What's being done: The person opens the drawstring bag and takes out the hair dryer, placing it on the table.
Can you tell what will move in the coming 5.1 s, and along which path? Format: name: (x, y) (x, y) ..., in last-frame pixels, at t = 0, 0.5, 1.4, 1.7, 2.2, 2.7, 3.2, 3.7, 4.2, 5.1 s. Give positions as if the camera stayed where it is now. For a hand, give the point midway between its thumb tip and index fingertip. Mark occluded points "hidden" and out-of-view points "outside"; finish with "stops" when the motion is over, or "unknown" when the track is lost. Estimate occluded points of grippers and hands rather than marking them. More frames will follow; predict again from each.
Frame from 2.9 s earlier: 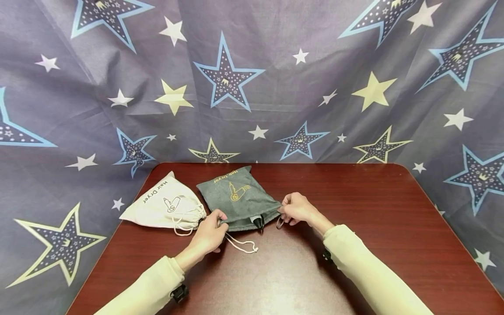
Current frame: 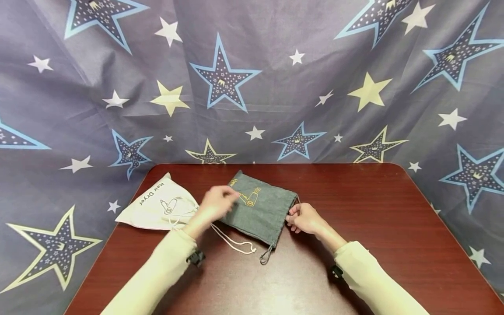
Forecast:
left hand: (234, 197) (217, 185) (217, 188) stops

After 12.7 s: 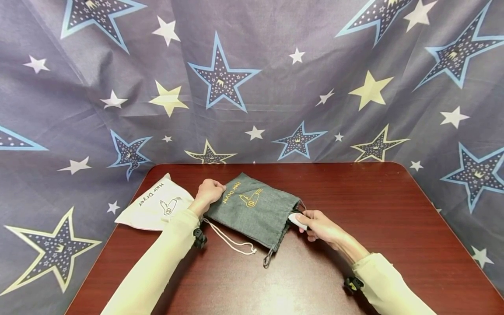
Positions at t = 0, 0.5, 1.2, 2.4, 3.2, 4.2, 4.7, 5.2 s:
right hand: (289, 217) (290, 219) (292, 220) (296, 223) (298, 224) (301, 225) (302, 227) (304, 229)

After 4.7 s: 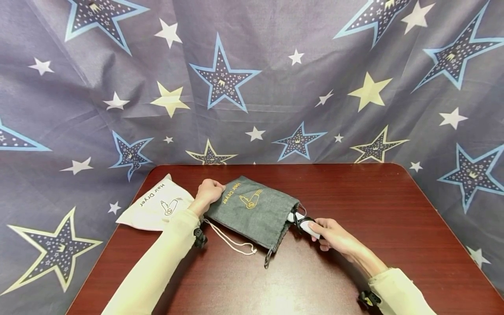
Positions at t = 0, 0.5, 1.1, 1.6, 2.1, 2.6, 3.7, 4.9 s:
right hand: (300, 226) (303, 228) (305, 228) (307, 229) (308, 229) (309, 229) (313, 229) (314, 228)

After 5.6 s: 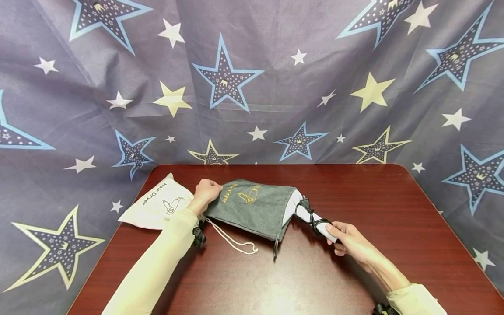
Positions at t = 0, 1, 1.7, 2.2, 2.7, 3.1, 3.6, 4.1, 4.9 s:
white hair dryer with black cord: (306, 214) (305, 210) (306, 206) (307, 205) (308, 204) (309, 204) (311, 203) (313, 200) (319, 194)
left hand: (216, 189) (214, 188) (214, 188) (214, 187) (215, 187) (215, 186) (216, 186) (232, 193) (247, 211)
right hand: (317, 229) (319, 228) (323, 226) (324, 225) (327, 225) (329, 225) (333, 224) (336, 221) (342, 216)

